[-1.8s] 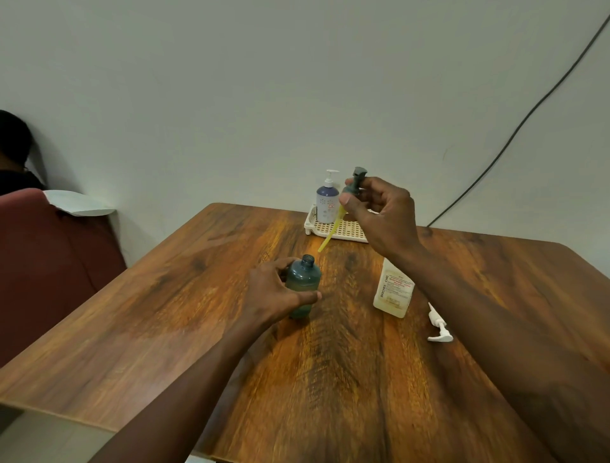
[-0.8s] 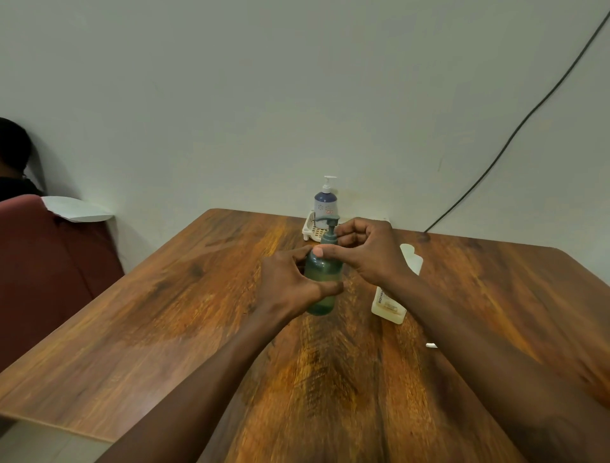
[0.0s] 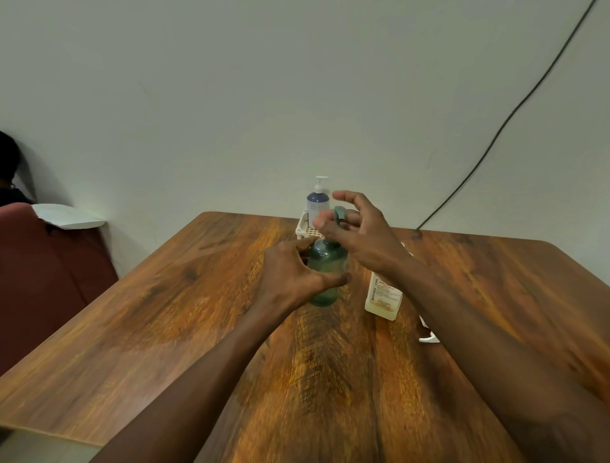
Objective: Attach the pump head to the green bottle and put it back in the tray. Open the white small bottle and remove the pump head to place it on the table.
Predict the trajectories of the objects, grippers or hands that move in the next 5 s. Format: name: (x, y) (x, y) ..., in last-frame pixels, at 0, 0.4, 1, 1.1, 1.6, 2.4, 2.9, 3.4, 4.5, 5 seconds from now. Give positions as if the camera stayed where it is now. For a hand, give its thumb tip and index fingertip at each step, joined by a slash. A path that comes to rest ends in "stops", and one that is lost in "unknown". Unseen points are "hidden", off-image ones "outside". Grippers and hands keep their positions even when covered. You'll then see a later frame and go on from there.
green bottle: (326, 269) (333, 266) (332, 268) (330, 265) (331, 262) (341, 238) (358, 202) (366, 211) (365, 218) (365, 218)
green pump head: (338, 219) (345, 216) (344, 221) (341, 219) (338, 213) (345, 196) (364, 173) (370, 189) (368, 190) hidden
small white bottle with purple top: (317, 208) (317, 208) (317, 208) (317, 208) (317, 208) (317, 208) (317, 208) (317, 208) (319, 207) (328, 198)
small white pump head: (319, 186) (319, 186) (319, 186) (319, 186) (319, 186) (319, 186) (319, 186) (319, 186) (318, 188) (331, 171)
left hand: (348, 273)/(327, 239) (355, 270)/(335, 238) (354, 268)/(329, 235) (353, 266)/(329, 236) (357, 261)/(331, 231) (360, 237)/(343, 219) (373, 204)/(354, 192) (377, 217)/(361, 205) (330, 210)/(307, 196) (341, 198)/(318, 179)
right hand: (317, 229)/(332, 197) (324, 228)/(333, 200) (322, 229)/(344, 208) (320, 227)/(342, 206) (320, 222)/(348, 206) (336, 202)/(347, 192) (355, 179)/(362, 179) (362, 196)/(369, 200) (363, 191)/(370, 183) (350, 176)/(358, 172)

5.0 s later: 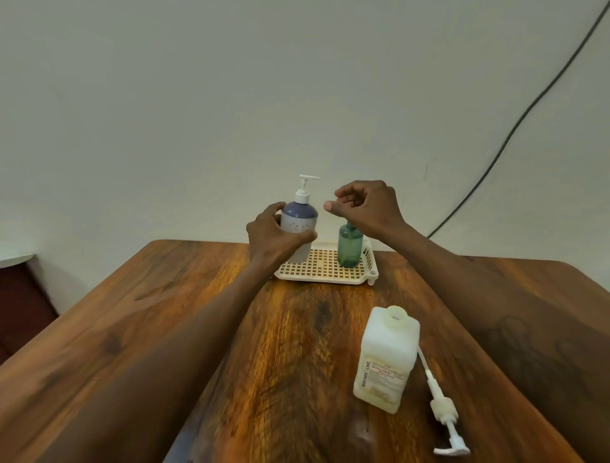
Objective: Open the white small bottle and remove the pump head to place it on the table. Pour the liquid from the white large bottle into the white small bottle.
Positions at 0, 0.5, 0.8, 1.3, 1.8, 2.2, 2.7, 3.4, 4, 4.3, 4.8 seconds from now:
small white bottle with purple top: (298, 231) (293, 297) (269, 377) (253, 420) (251, 414) (247, 427) (223, 392) (245, 390) (300, 372) (305, 379) (311, 388)
small white pump head: (302, 193) (307, 221) (280, 268) (260, 319) (264, 332) (269, 324) (302, 359) (307, 448) stops
large white rectangular bottle: (386, 359) (386, 359) (386, 359) (386, 359) (386, 359) (386, 359) (386, 359) (386, 359) (383, 350) (391, 337) (375, 304)
left hand: (315, 230)/(285, 204) (324, 301)/(290, 251) (280, 384)/(274, 336) (280, 440)/(256, 343) (275, 433)/(254, 338) (259, 449)/(255, 359) (242, 401)/(216, 343) (268, 410)/(234, 334) (322, 391)/(287, 318) (330, 394)/(296, 323) (340, 404)/(303, 320)
right hand: (325, 203)/(336, 194) (285, 232)/(309, 238) (256, 284)/(284, 310) (227, 348)/(254, 316) (236, 350)/(276, 326) (278, 322)/(266, 290) (298, 358)/(285, 334) (315, 416)/(293, 404) (365, 369)/(400, 303) (372, 360)/(403, 303) (378, 342)/(380, 280)

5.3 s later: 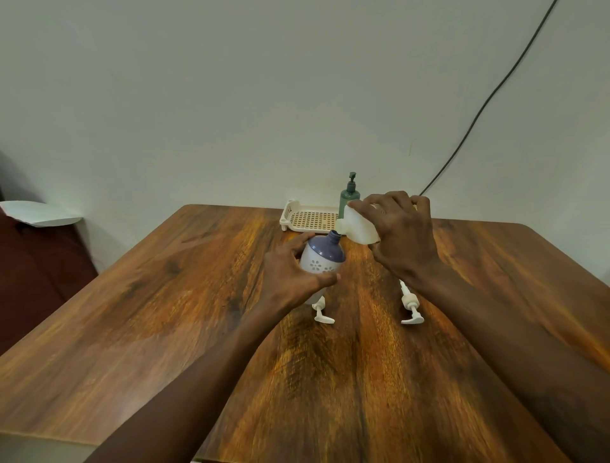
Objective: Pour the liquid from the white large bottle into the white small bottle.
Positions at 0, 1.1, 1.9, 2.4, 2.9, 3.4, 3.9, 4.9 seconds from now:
small white bottle with purple top: (320, 266) (317, 268) (316, 269) (314, 269) (313, 269) (311, 270) (312, 270) (298, 258)
large white rectangular bottle: (361, 224) (357, 221) (353, 221) (349, 220) (347, 221) (342, 222) (345, 223) (366, 259)
left hand: (338, 274)/(317, 230) (338, 274)/(315, 234) (334, 275)/(314, 236) (333, 275)/(312, 236) (332, 275)/(308, 236) (330, 276)/(307, 238) (329, 276)/(305, 239) (315, 264)/(280, 220)
right hand: (372, 241)/(361, 200) (374, 231)/(352, 197) (371, 228)/(345, 197) (365, 224)/(340, 197) (363, 220)/(334, 196) (358, 219)/(328, 198) (361, 229)/(332, 198) (351, 264)/(372, 225)

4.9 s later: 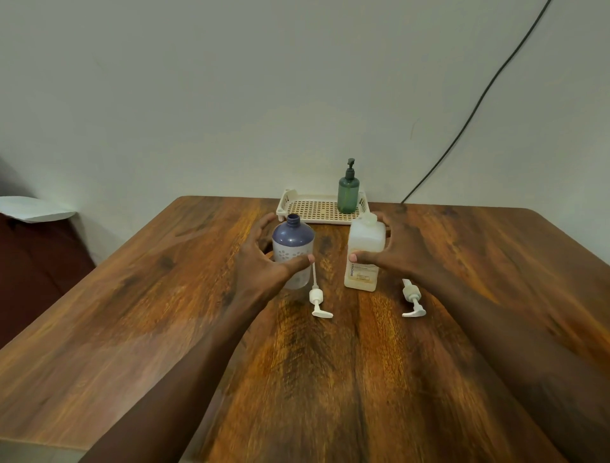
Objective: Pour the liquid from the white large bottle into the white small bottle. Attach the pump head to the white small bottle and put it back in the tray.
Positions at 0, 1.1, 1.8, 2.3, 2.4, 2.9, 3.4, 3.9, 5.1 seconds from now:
small white bottle with purple top: (293, 252) (259, 260) (277, 268) (285, 253) (286, 251) (292, 246) (293, 242) (295, 242) (303, 238)
small white pump head: (316, 298) (299, 247) (306, 173) (297, 186) (296, 189) (295, 197) (293, 195) (296, 193) (306, 187)
left hand: (311, 257)/(274, 212) (278, 266)/(239, 223) (298, 275)/(257, 225) (307, 258)/(255, 203) (310, 257)/(258, 201) (316, 251)/(260, 191) (318, 245)/(263, 189) (321, 243)/(267, 187) (326, 238)/(282, 194)
right hand: (349, 256)/(371, 215) (305, 250)/(292, 236) (300, 187)/(303, 166) (298, 197)/(293, 180) (298, 199)/(292, 186) (288, 210)/(302, 199) (293, 201)/(297, 171) (293, 206)/(305, 160) (298, 196)/(314, 159)

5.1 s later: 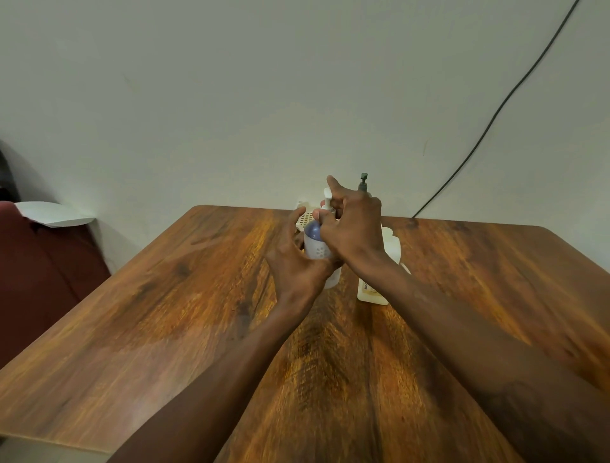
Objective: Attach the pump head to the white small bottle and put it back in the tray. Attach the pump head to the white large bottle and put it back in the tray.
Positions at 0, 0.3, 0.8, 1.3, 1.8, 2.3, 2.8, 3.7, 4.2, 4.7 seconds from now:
small white bottle with purple top: (320, 250) (319, 243) (314, 189) (313, 199) stops
small white pump head: (327, 201) (328, 201) (313, 162) (312, 179) stops
large white rectangular bottle: (376, 281) (376, 281) (376, 281) (376, 281) (376, 281) (376, 281) (370, 265) (342, 272) (336, 271) (331, 271)
large white pump head with long tube: (424, 314) (424, 314) (424, 314) (424, 314) (424, 314) (424, 314) (424, 314) (388, 267) (389, 174) (393, 164)
left hand: (343, 251)/(301, 207) (342, 244)/(303, 206) (327, 190)/(301, 172) (323, 203)/(307, 190) (322, 200)/(300, 180) (360, 216)/(348, 207) (386, 271)/(364, 234) (359, 278)/(338, 238) (355, 273)/(332, 233) (350, 274)/(327, 231)
right hand: (317, 210)/(333, 174) (314, 212)/(340, 169) (346, 191)/(355, 176) (347, 207)/(351, 194) (352, 206)/(357, 194) (376, 217)/(381, 205) (419, 255)/(409, 251) (393, 266)/(381, 261) (399, 164)/(404, 153) (398, 153)/(405, 145)

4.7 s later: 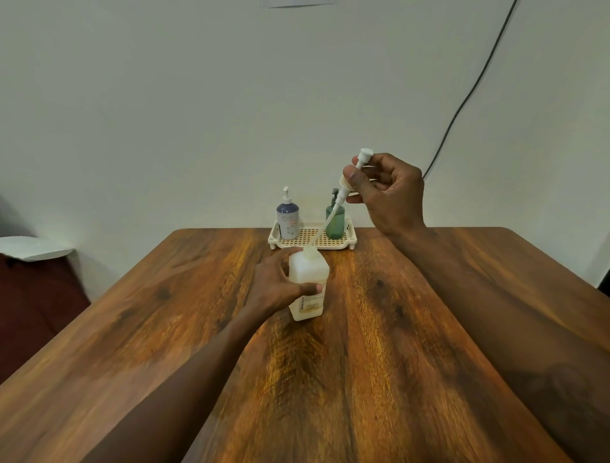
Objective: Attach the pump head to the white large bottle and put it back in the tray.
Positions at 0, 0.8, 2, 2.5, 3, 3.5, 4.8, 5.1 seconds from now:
large white rectangular bottle: (308, 284) (327, 264) (325, 253) stops
large white pump head with long tube: (349, 180) (329, 204) (329, 197) (325, 197) (338, 199) (327, 197) (332, 194) (325, 197)
left hand: (321, 284)/(298, 245) (342, 250)/(315, 215) (344, 238)/(318, 206) (340, 242)/(313, 208) (345, 242)/(319, 206) (342, 241)/(316, 206) (344, 233)/(318, 208) (341, 237)/(316, 211)
right hand: (349, 171)/(355, 163) (330, 213)/(322, 198) (328, 205)/(333, 191) (322, 200)/(330, 182) (309, 202)/(322, 200) (314, 206)/(333, 198) (316, 192)/(330, 190) (322, 204)/(327, 196)

